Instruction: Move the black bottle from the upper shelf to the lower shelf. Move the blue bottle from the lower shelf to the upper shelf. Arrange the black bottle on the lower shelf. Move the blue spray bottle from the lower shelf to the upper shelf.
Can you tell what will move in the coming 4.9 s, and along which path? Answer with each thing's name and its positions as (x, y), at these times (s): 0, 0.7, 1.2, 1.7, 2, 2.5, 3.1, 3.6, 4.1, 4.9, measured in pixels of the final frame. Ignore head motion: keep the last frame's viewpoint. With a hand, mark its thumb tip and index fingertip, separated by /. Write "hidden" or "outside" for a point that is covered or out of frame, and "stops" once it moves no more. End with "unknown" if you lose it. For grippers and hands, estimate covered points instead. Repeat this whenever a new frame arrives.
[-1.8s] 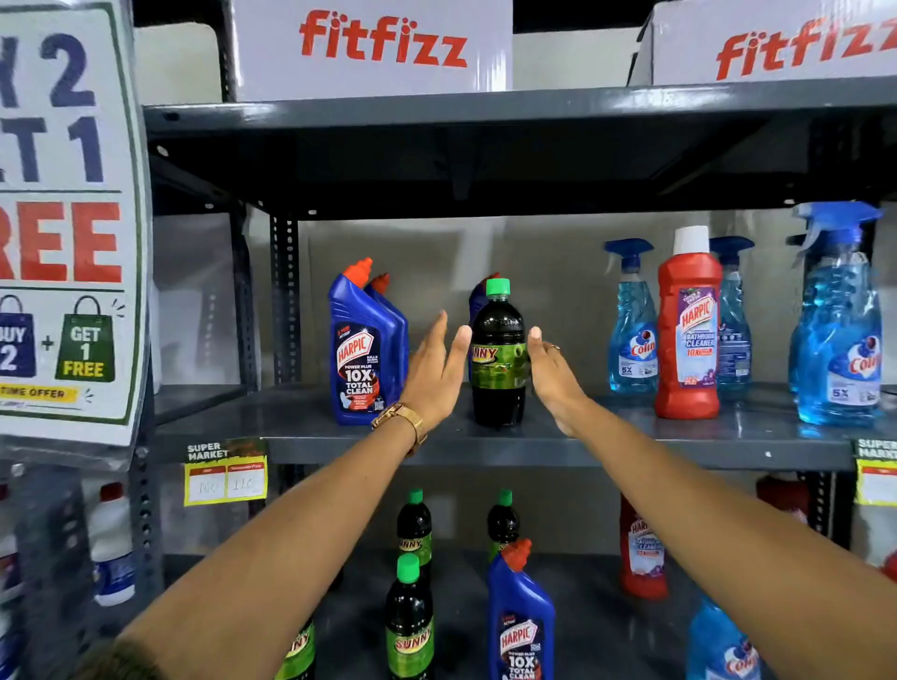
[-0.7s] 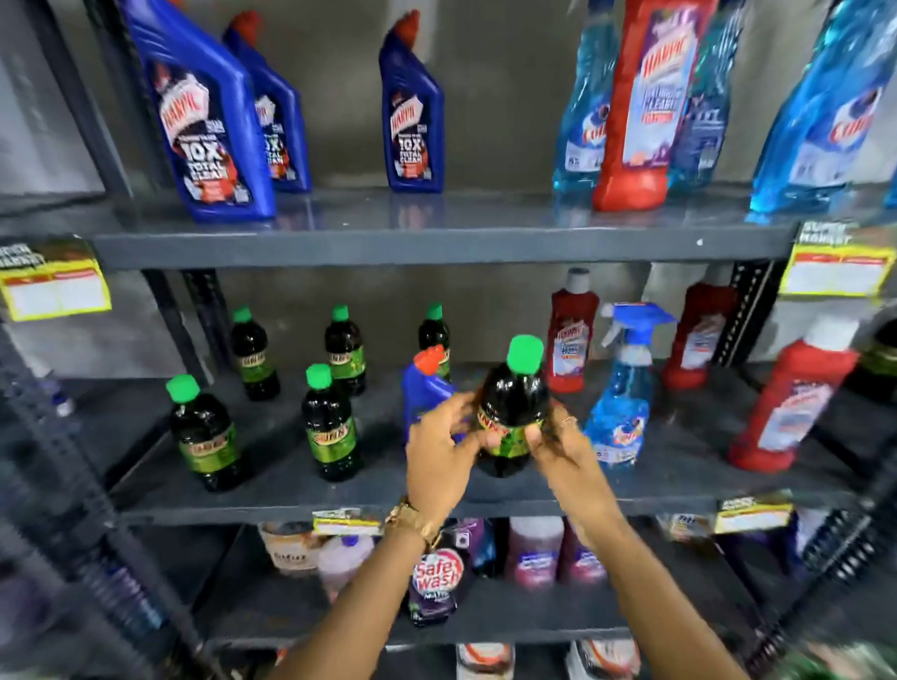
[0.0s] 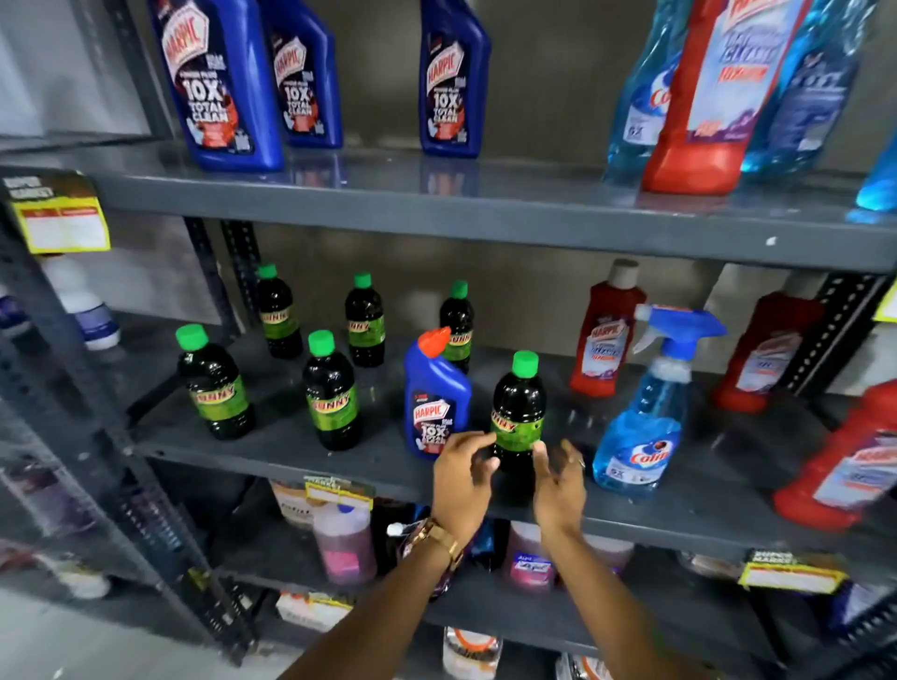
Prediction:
black bottle with green cap: (519, 415) (505, 413) (505, 413) (505, 413) (505, 413) (505, 413) (505, 413) (464, 411) (432, 409) (443, 411)
blue Harpic bottle with orange cap: (436, 398) (425, 414) (426, 250) (429, 8) (432, 47) (435, 46) (437, 70) stops
left hand: (490, 463)/(495, 435) (407, 432)/(408, 419) (372, 295)/(381, 278) (397, 11)/(406, 36) (407, 48)/(409, 63) (412, 66)/(412, 69) (472, 394)/(480, 371) (452, 426)/(449, 409) (424, 432)/(396, 400) (620, 489)/(607, 459)
right hand: (535, 449)/(552, 438) (439, 439)/(450, 431) (447, 316)/(467, 297) (452, 32)/(466, 48) (453, 64)/(469, 69) (451, 73)/(469, 84) (549, 398)/(553, 384) (474, 439)/(481, 421) (451, 440)/(466, 417) (657, 485)/(655, 461)

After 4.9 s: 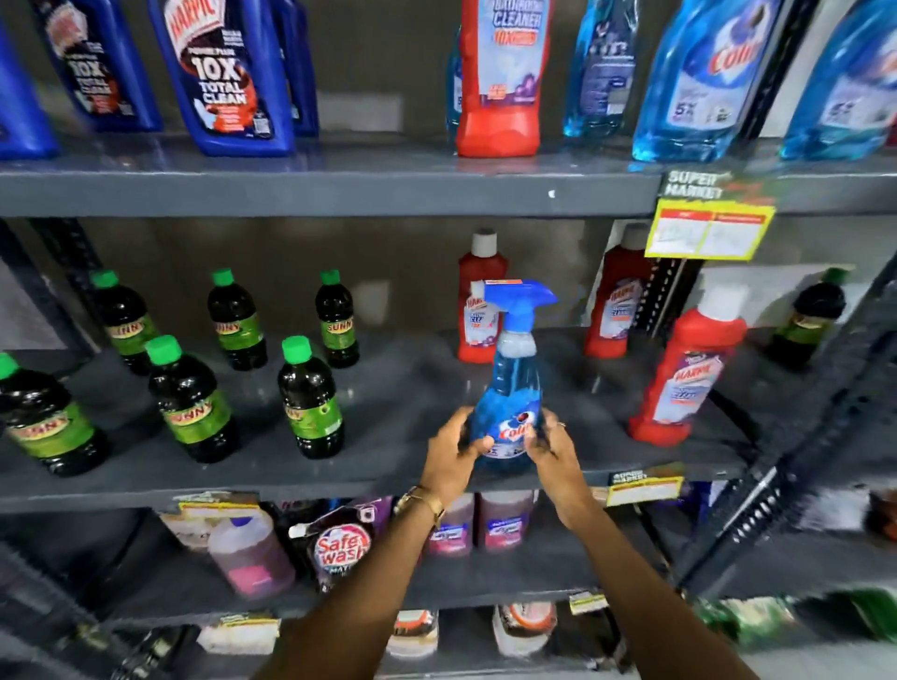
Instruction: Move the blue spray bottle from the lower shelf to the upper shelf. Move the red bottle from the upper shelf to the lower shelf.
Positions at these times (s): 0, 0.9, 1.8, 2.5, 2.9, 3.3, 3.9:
blue Colin spray bottle: (510, 381) outside (368, 23) stops
red Harpic bottle with white cap: (503, 67) (503, 67) outside outside (529, 300) (497, 372) (506, 372)
left hand: (492, 443)/(482, 417) (345, 15)/outside (491, 34)/outside (541, 77)/outside (504, 379)/(496, 331) (484, 417)/(476, 385) (491, 416)/(481, 386)
right hand: (526, 433)/(524, 412) (415, 7)/outside outside (570, 81)/(596, 13) (532, 374)/(540, 335) (508, 413)/(520, 387) (511, 414)/(528, 386)

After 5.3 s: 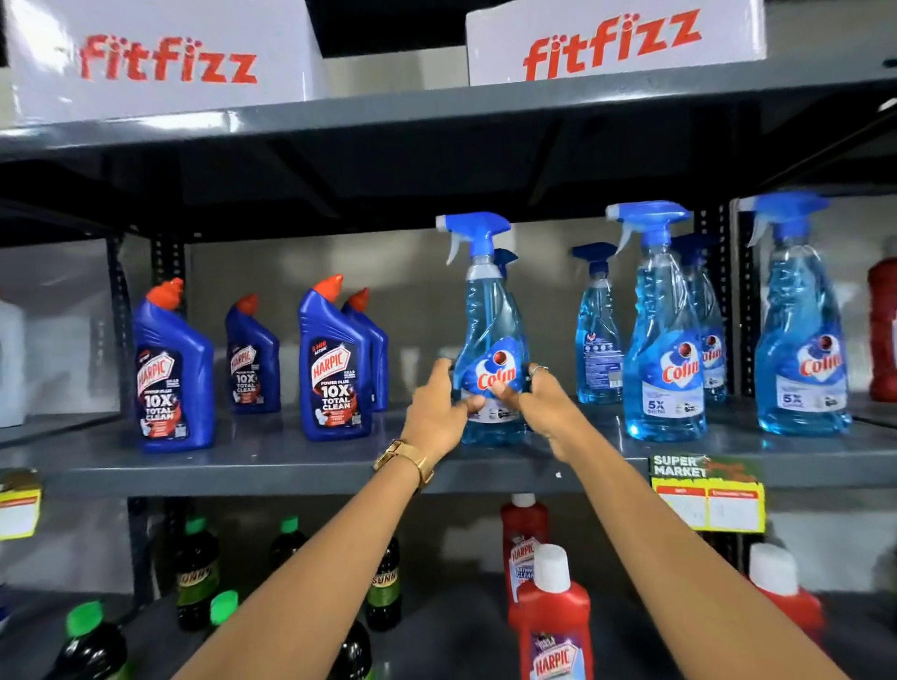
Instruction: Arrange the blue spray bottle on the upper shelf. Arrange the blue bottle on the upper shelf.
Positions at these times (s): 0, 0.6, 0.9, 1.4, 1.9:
blue Colin spray bottle: (489, 344) (519, 339) (515, 338) stops
left hand: (486, 397)/(466, 372) (516, 397)/(495, 369) (510, 398)/(490, 372) (443, 375)/(423, 341) (320, 391)/(311, 374)
right hand: (490, 384)/(498, 373) (525, 381)/(532, 374) (518, 383)/(528, 374) (507, 334)/(535, 309) (354, 388)/(361, 380)

